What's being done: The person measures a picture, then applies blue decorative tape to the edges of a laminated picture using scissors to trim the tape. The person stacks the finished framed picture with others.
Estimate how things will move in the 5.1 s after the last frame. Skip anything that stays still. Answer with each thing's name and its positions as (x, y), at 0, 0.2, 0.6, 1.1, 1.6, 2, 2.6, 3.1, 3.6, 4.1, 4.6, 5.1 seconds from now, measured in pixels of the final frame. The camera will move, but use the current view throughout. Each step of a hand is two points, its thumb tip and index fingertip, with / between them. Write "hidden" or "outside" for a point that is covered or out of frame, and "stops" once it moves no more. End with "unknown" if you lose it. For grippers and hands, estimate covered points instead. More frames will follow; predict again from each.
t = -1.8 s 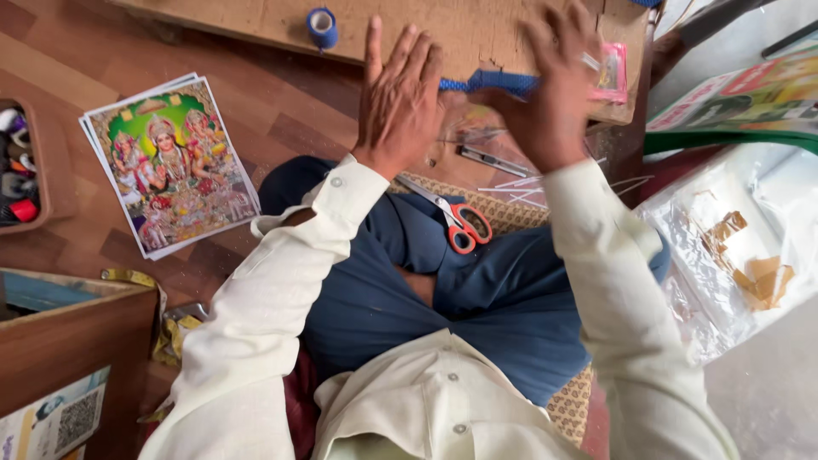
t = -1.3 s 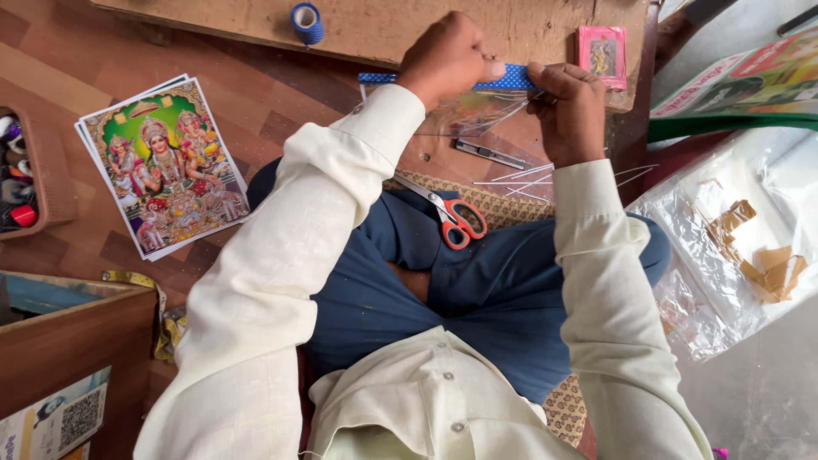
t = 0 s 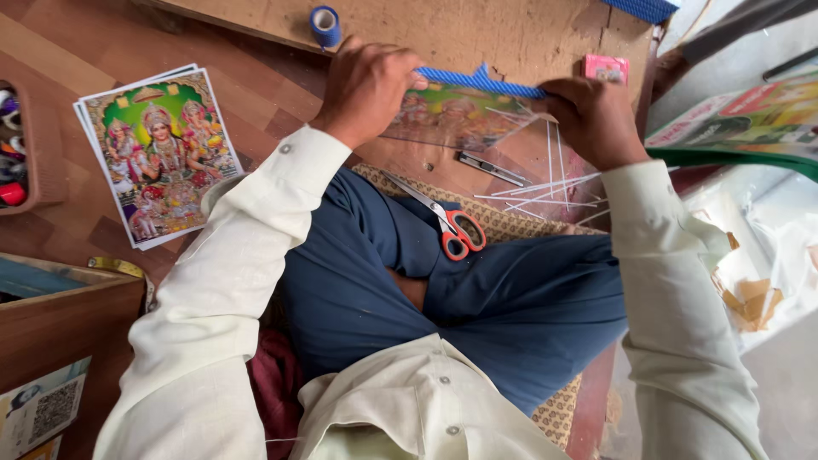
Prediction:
laminated deity picture with blue taped edges: (463, 112) (459, 112) (481, 112) (484, 113) (469, 107) (456, 116) (453, 117) (474, 117) (483, 91) (460, 54) (462, 65) (462, 65)
roll of blue dotted tape: (325, 26) (325, 26) (325, 26) (325, 26) (325, 26) (325, 26) (325, 26) (325, 26) (321, 26) (317, 26) (442, 135) (446, 156)
left hand: (429, 73)/(423, 80) (419, 74)/(405, 68) (470, 86)/(472, 65) (453, 80)/(479, 66) (455, 79)/(482, 68) (476, 65)/(478, 48) (474, 70)/(461, 71) (467, 94)/(473, 85) (383, 40)/(367, 22) (332, 29)/(318, 22) (436, 145)/(437, 135) (451, 173)/(438, 163)
right hand: (536, 103)/(539, 91) (538, 98)/(541, 88) (427, 150)/(449, 152) (413, 157)/(441, 144) (414, 168)/(443, 146) (466, 120)/(477, 103) (476, 105)/(481, 84) (485, 103)/(489, 91) (598, 73)/(586, 69) (550, 108)/(535, 101) (514, 132)/(499, 135) (463, 156)/(460, 156)

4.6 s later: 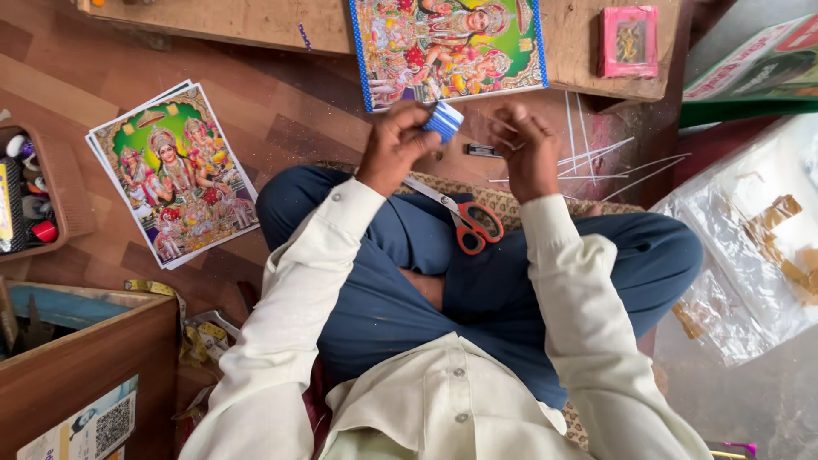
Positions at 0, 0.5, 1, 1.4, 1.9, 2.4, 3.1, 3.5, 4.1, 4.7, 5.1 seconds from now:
laminated deity picture with blue taped edges: (449, 38) (449, 38) (449, 38) (454, 55) (453, 66) (449, 69) (454, 78) (451, 70) (457, 66) (475, 50) (475, 52)
roll of blue dotted tape: (442, 123) (450, 144) (358, 135) (350, 129) (350, 131) (356, 125) (356, 128) (351, 136) (360, 137) (385, 135) (388, 130)
left hand: (438, 134)/(438, 123) (458, 161)/(444, 150) (393, 146)/(364, 141) (374, 124)/(351, 119) (371, 125)/(362, 121) (375, 123)/(363, 117) (372, 120)/(363, 114) (368, 117)/(363, 115) (372, 113)/(374, 115) (403, 107)/(402, 105) (399, 101)/(400, 107)
right hand: (523, 108)/(507, 113) (469, 141)/(467, 141) (543, 90)/(541, 96) (553, 83)/(548, 93) (551, 87)/(549, 95) (552, 86)/(550, 98) (552, 86)/(552, 97) (544, 80)/(547, 95) (386, 105)/(411, 103) (478, 236)/(476, 215) (471, 228)/(479, 207)

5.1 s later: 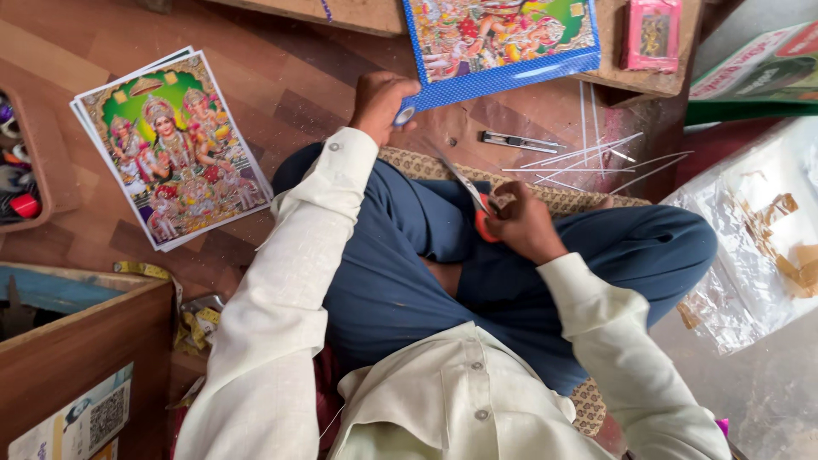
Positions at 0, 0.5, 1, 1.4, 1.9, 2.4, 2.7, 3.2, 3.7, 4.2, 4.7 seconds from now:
laminated deity picture with blue taped edges: (502, 36) (504, 37) (504, 37) (504, 37) (495, 8) (485, 29) (466, 85) (486, 84) (488, 84) (482, 81) (468, 86)
roll of blue dotted tape: (405, 112) (405, 112) (404, 111) (336, 2) outside stops
orange-handled scissors: (476, 198) (441, 166) (439, 161) (460, 203) stops
left hand: (417, 83)/(417, 89) (413, 85)/(415, 91) (411, 84)/(410, 93) outside outside (439, 31)/outside (416, 62)/(406, 39) (405, 35)/(404, 36) (397, 34)/(396, 49) (408, 29)/(400, 50) (406, 27)/(403, 50)
right hand: (484, 217)/(491, 196) (444, 183)/(434, 183) (435, 184)/(436, 165) (477, 228)/(474, 201) (473, 46)/(480, 32) (556, 97)/(562, 72) (539, 83)/(534, 67) (583, 90)/(583, 82) (599, 78)/(594, 86) (562, 64)/(594, 29) (504, 56)/(518, 60)

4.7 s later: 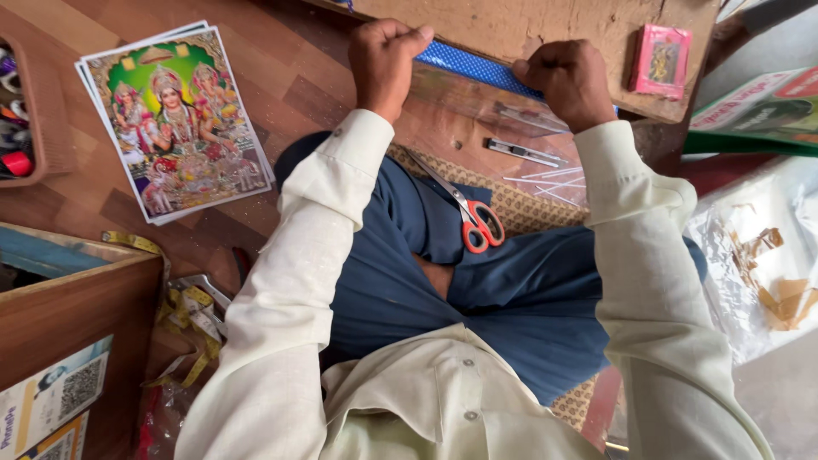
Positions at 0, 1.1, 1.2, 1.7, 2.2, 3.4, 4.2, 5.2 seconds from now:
laminated deity picture with blue taped edges: (479, 92) (503, 96) (493, 94) (503, 87) (519, 45) (512, 41) (512, 41) (506, 63)
roll of blue dotted tape: outside outside outside outside outside (489, 128) (415, 123) (376, 111)
left hand: (426, 27)/(420, 50) (483, 72)/(489, 67) (452, 62)/(459, 57) (424, 39)/(407, 11) outside (475, 149)/(482, 129) (439, 139)/(412, 134) (396, 98)/(391, 93)
right hand: (517, 67)/(530, 72) (519, 95)/(523, 78) (538, 99)/(542, 86) (581, 86)/(603, 77) (601, 97)/(580, 100) (506, 140)/(501, 118) (546, 125)/(543, 132) (577, 111)/(572, 120)

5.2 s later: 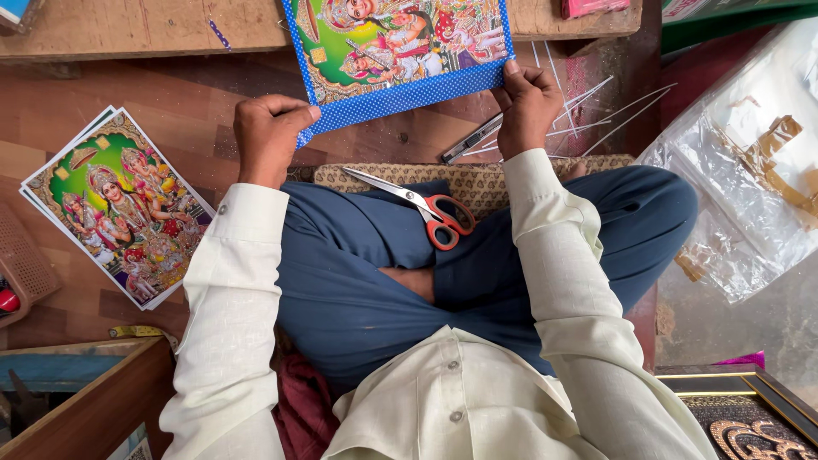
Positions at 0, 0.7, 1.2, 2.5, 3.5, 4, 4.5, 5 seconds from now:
laminated deity picture with blue taped edges: (403, 41) (401, 52) (404, 61) (414, 49) (409, 31) stops
roll of blue dotted tape: (303, 132) (312, 122) (313, 120) (328, 131) (340, 132) (340, 129) (334, 127) outside
orange-handled scissors: (427, 208) (427, 208) (427, 208) (427, 208) (416, 221) (385, 174) (391, 176) (435, 210)
left hand: (315, 112)/(310, 109) (324, 106)/(315, 106) (324, 104)/(315, 108) (337, 103)/(337, 107) (361, 98)/(361, 97) (358, 97)/(357, 91) (342, 95)/(348, 84) outside
right hand: (515, 53)/(513, 66) (518, 52)/(523, 65) (519, 55)/(523, 71) (350, 89)/(372, 84) (419, 233)/(412, 224) (391, 188)/(385, 177) (392, 202)/(393, 179) (458, 131)/(451, 115)

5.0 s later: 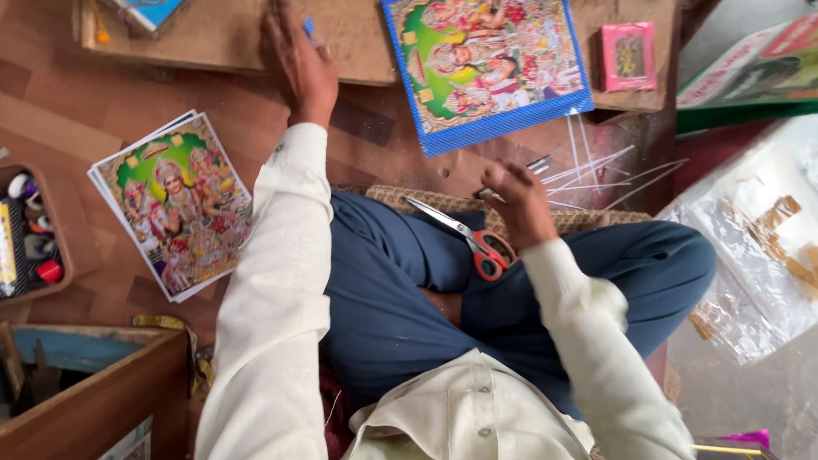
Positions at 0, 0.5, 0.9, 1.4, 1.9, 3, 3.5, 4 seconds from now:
laminated deity picture with blue taped edges: (486, 61) (488, 59) (505, 68) (443, 117) (475, 129) (466, 134) (442, 144) (481, 138)
roll of blue dotted tape: (308, 28) (300, 49) stops
left hand: (323, 35)/outside (420, 119)/(420, 122) (397, 108)/(390, 96) (398, 99)/(387, 70) (389, 95)/(384, 78) (389, 92)/(380, 110) (388, 101)/(384, 109) (453, 128)/(461, 109)
right hand: (500, 174)/(493, 161) (477, 97)/(479, 87) (501, 110)/(506, 99) (515, 124)/(492, 109) (555, 140)/(565, 110) (589, 115)/(595, 111) (476, 132)/(476, 123) (476, 131)/(476, 117)

